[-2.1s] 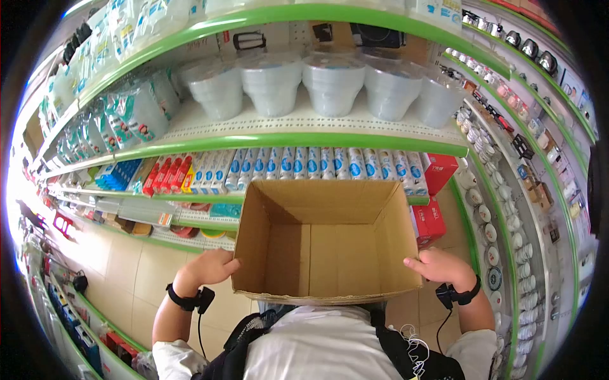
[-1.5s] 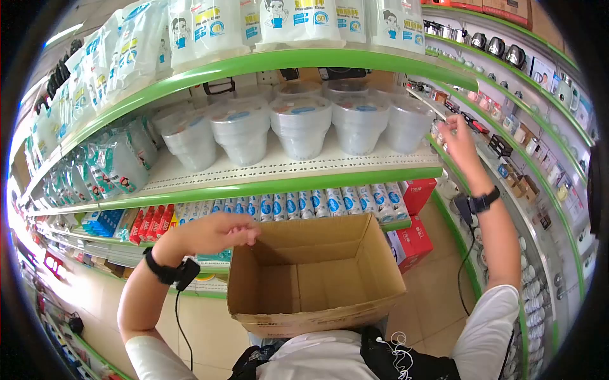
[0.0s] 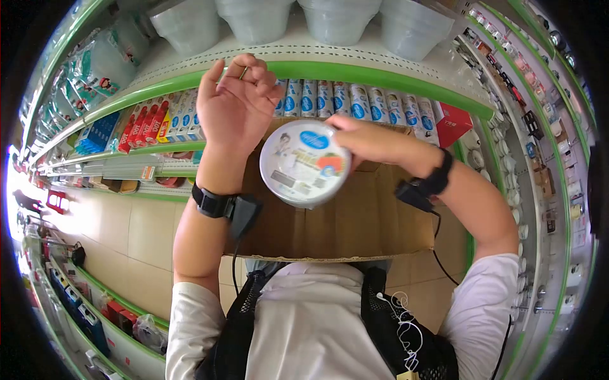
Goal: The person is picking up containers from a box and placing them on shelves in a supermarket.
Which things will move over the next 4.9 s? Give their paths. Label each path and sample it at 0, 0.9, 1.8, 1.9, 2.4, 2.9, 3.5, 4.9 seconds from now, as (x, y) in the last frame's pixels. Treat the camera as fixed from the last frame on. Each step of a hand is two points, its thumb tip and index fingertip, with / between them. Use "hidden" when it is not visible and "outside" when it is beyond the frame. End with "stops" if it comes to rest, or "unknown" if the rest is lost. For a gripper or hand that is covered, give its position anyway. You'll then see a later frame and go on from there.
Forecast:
stack of clear plastic bowls: (304, 163) (260, 174) (260, 174) (260, 174) (272, 184) (283, 180) stops
stack of clear plastic bowls: (416, 27) (416, 27) (430, 32) (443, 26) (352, 160) (334, 182) stops
stack of clear plastic bowls: (338, 17) (338, 17) (338, 17) (338, 17) (338, 17) (338, 17) (338, 17) (393, 164)
stack of clear plastic bowls: (255, 17) (255, 17) (255, 17) (255, 17) (255, 17) (255, 17) (255, 17) (278, 160)
left hand: (225, 62)/(247, 60) (276, 158)/(271, 157) (282, 58)/(292, 47) (278, 71)/(289, 62) (291, 178)/(297, 168) (281, 204)/(289, 190) (270, 100)/(280, 78) (251, 187)/(270, 155)
right hand: (328, 136)/(319, 134) (316, 139)/(311, 134) (456, 50)/(461, 18) (482, 56)/(493, 22) (384, 178)/(355, 157) (353, 191)/(338, 183) (343, 116)/(340, 99) (425, 191)/(410, 162)

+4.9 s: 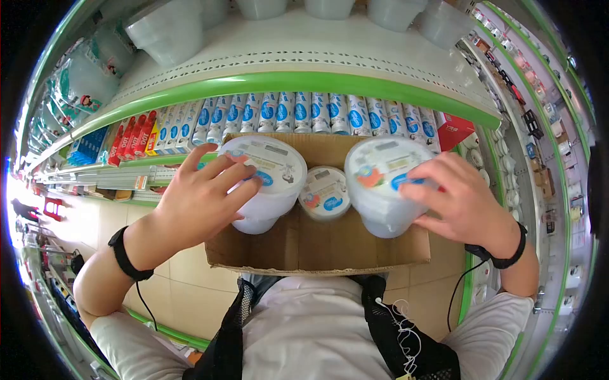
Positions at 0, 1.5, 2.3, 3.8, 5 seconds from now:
stack of clear plastic bowls: (388, 185) (364, 238) stops
stack of clear plastic bowls: (264, 180) (267, 200) (287, 239) (297, 235) (297, 235)
left hand: (235, 213)/(252, 181) (257, 239)/(264, 223) (249, 252)/(264, 233) (318, 187)/(316, 182) (314, 202)/(311, 177)
right hand: (422, 217)/(408, 190) (270, 175)/(277, 174) (307, 227)/(309, 220) (348, 198)/(359, 191) (352, 209)/(355, 202)

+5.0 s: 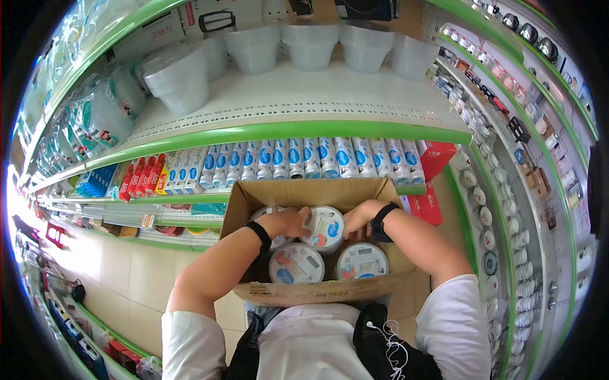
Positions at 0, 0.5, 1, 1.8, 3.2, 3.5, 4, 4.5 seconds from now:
stack of clear plastic bowls: (324, 229) (322, 228) (320, 224) (318, 226) (322, 230) (321, 231) (330, 224) (340, 222)
stack of clear plastic bowls: (296, 265) (296, 265) (295, 266) (282, 272) (272, 268) stops
left hand: (311, 234)/(307, 213) (295, 237)/(301, 209) (319, 266)/(327, 255) (302, 258)/(309, 255) (295, 267)/(295, 265) (294, 263)/(295, 261) (307, 242)/(303, 238) (314, 239)/(310, 242)
right hand: (346, 238)/(349, 233) (337, 222)/(339, 222) (336, 222)/(337, 223) (335, 222)/(339, 223) (335, 215)/(331, 212) (332, 214)/(330, 211) (346, 216)/(350, 222) (362, 210)/(362, 213)

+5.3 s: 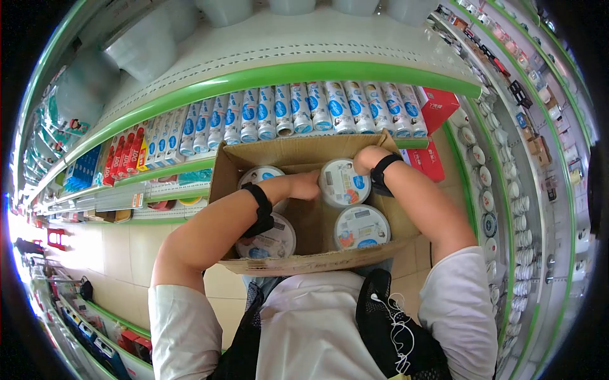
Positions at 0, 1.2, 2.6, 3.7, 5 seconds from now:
stack of clear plastic bowls: (410, 9) (410, 9) outside (316, 175) (312, 199)
left hand: (315, 191)/(320, 179) (304, 155)/(307, 156) (254, 146)/(265, 144) (300, 161)/(300, 143) (281, 207)/(289, 173)
right hand: (366, 167)/(366, 166) (334, 175)/(340, 168) (423, 8)/outside (348, 206)/(337, 195) (342, 212)/(322, 188)

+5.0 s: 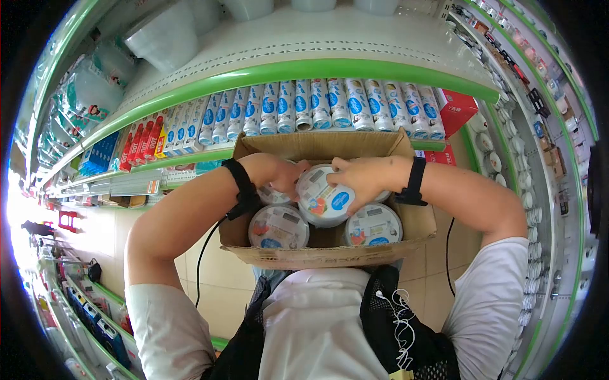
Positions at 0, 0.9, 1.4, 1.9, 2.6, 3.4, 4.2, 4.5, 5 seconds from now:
stack of clear plastic bowls: (377, 6) (377, 6) (377, 6) (377, 6) outside (464, 30) (377, 164) (374, 162) (378, 167)
left hand: (294, 201)/(305, 168) (281, 212)/(294, 192) (276, 220)/(285, 205) (288, 188)/(279, 181) (319, 135)/(323, 141) (330, 153)/(333, 156) (324, 146)/(324, 148) (322, 144)/(322, 147) (219, 48)/(217, 33)
right hand: (353, 210)/(336, 185) (337, 225)/(310, 180) (328, 222)/(319, 176) (317, 213)/(317, 171) outside (478, 80)/(504, 41) (383, 189)/(366, 166) (382, 186)/(366, 164) (400, 149)/(387, 125)

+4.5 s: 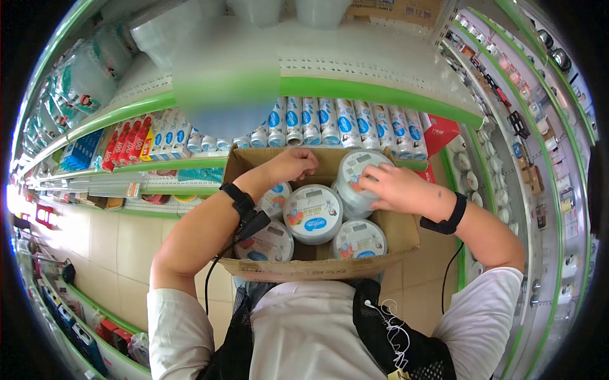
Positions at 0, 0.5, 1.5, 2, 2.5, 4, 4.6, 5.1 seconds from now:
stack of clear plastic bowls: (167, 35) (167, 35) (281, 178) (265, 185) (259, 186) hidden (230, 208) (230, 208)
stack of clear plastic bowls: (322, 12) (322, 12) (322, 12) (322, 12) (318, 0) (264, 207) (255, 227) (319, 188)
left hand: (316, 162)/(316, 165) (242, 54)/(243, 38) (253, 207)/(269, 172) (247, 208)/(257, 177) (249, 212)/(255, 183) (205, 287)/(210, 275) (201, 282)/(212, 268) (213, 266)/(214, 252)
right hand: (374, 205)/(361, 184) (402, 172)/(394, 150) (405, 152)/(395, 125) (406, 153)/(397, 126) (338, 8)/outside (300, 258)/(273, 241) (283, 268)/(240, 250) (341, 230)/(308, 192)

